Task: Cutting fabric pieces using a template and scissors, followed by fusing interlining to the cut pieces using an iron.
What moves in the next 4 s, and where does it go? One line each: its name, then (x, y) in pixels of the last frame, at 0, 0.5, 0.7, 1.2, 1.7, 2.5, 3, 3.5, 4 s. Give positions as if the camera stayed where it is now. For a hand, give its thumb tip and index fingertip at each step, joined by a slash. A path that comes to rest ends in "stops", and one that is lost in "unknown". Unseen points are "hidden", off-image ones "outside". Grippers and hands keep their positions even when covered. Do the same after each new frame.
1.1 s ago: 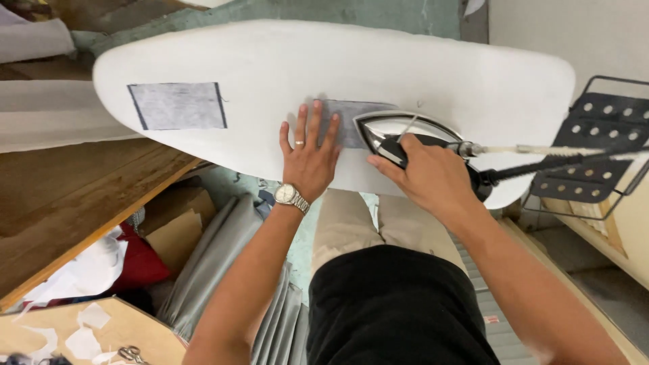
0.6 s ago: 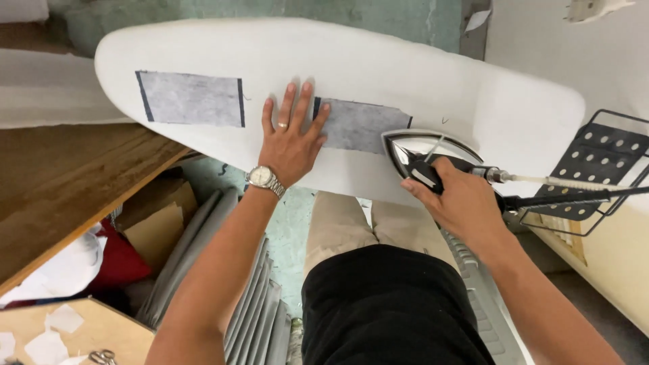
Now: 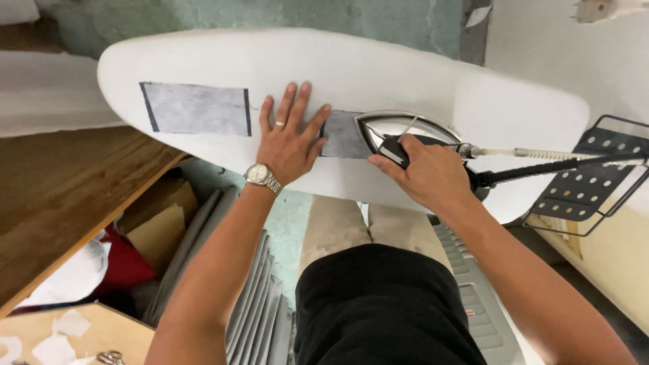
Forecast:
steam iron with black handle: (418, 146) (386, 139) (374, 137) (361, 157) (365, 169) (396, 161) (381, 149) (387, 149) (397, 155)
left hand: (328, 137)/(331, 106) (302, 106)/(304, 81) (298, 108)/(303, 82) (303, 90)/(306, 86) (309, 91)/(301, 86) (330, 119)/(299, 72) (314, 84)/(293, 73) (325, 88)/(297, 70) (330, 109)/(294, 61)
right hand: (374, 162)/(407, 155) (339, 156)/(379, 146) (328, 152)/(368, 140) (313, 171)/(352, 159) (319, 188)/(355, 178) (356, 181)/(392, 169) (334, 166)/(373, 153) (341, 166)/(378, 157) (353, 176)/(388, 167)

